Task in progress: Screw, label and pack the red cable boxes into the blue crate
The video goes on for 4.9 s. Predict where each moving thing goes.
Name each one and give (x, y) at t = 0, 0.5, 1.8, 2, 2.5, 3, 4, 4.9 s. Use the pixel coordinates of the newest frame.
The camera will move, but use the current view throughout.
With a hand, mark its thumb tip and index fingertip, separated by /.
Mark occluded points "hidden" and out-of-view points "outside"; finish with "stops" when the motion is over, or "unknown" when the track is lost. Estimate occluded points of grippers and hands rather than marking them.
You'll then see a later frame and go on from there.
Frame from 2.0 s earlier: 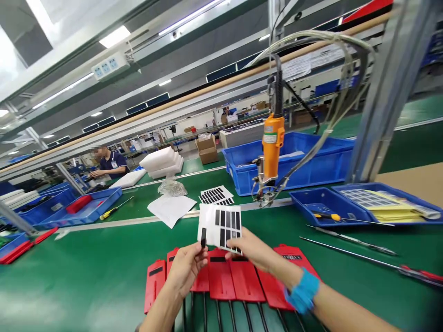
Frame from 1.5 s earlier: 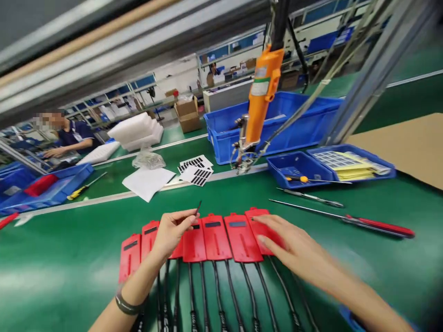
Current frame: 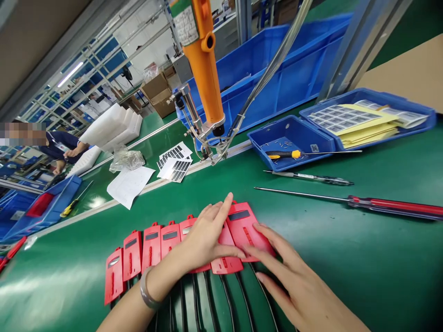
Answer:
black label strip: (239, 215) (242, 227) hidden hidden hidden hidden (249, 219) (249, 219)
red cable box: (170, 241) (170, 241) (170, 241) (170, 241) (170, 241) (170, 241) (170, 241) (176, 249)
red cable box: (190, 236) (190, 236) (190, 236) (190, 236) (190, 236) (190, 236) (178, 251) (183, 247)
red cable box: (225, 253) (225, 253) (215, 257) (216, 255) (219, 243) (211, 250) (204, 235) (204, 235)
red cable box: (247, 231) (250, 252) (260, 236) stops
left hand: (247, 254)/(232, 194) (235, 234)/(232, 203) (202, 233)/(211, 220) (202, 233)/(210, 218) (194, 265)/(183, 206) (196, 284)/(185, 215) (188, 289)/(160, 216) (176, 284)/(165, 216)
right hand: (263, 267)/(244, 244) (252, 228)/(241, 214) (205, 232)/(203, 222) (209, 231)/(208, 223) (212, 215)/(213, 217) (199, 225)/(204, 220) (180, 222)/(181, 217) (188, 217)/(189, 209)

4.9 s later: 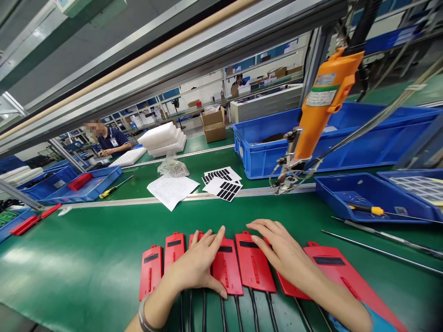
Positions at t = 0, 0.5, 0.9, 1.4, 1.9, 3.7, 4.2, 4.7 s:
black label strip: (329, 261) (329, 261) (329, 261) (329, 261) (329, 261) hidden hidden (366, 274)
red cable box: (151, 272) (151, 272) (151, 272) (151, 272) (151, 272) (169, 248) (163, 243) (163, 243)
red cable box: (174, 253) (174, 253) (174, 253) (174, 253) (174, 253) (174, 253) (139, 245) hidden
red cable box: (195, 246) (195, 246) (195, 246) (213, 254) (232, 263) (212, 226) stops
red cable box: (226, 266) (235, 262) (232, 262) (217, 250) (217, 250) (217, 250) (217, 250) (228, 246)
red cable box: (339, 281) (339, 281) (339, 281) (339, 281) (339, 281) hidden hidden (375, 293)
left hand: (229, 304)/(223, 226) (228, 242)/(230, 228) (211, 253)/(209, 217) (209, 285)/(217, 223) (227, 238)/(235, 237) (181, 269)/(178, 239) (196, 260)/(189, 227) (248, 263)/(234, 231)
right hand: (255, 234)/(246, 228) (241, 241)/(236, 240) (239, 241)/(235, 240) (235, 250)/(229, 232) (238, 242)/(235, 243) unknown

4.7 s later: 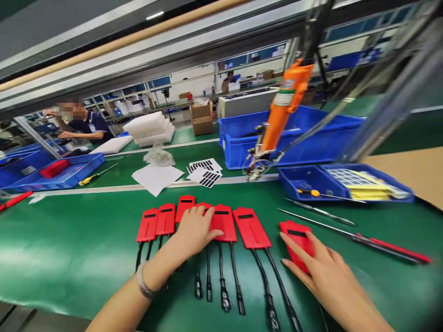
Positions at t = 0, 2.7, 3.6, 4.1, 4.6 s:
red cable box: (203, 218) (216, 218) stops
brown cardboard sheet: (417, 175) outside outside hidden hidden
left hand: (219, 233)/(210, 210) outside outside unknown
right hand: (290, 257)/(283, 234) outside unknown

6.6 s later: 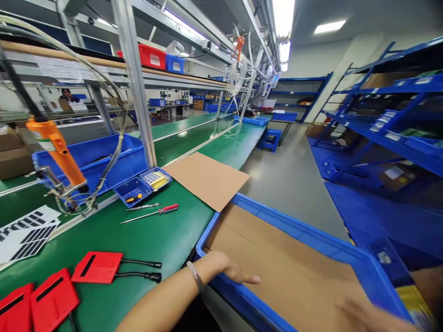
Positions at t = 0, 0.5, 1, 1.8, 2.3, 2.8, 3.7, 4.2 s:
red cable box: (14, 312) (14, 312) (14, 312) (14, 312) (14, 312) (14, 312) (14, 312) (33, 313)
red cable box: (56, 289) (56, 289) (56, 289) (32, 318) (36, 315) (45, 315) (244, 223) hidden
red cable box: (54, 300) (54, 300) (54, 300) (59, 293) (151, 224) (231, 245) (231, 240) hidden
red cable box: (98, 267) (98, 267) (98, 267) (75, 279) (160, 219) (221, 259) (225, 257) hidden

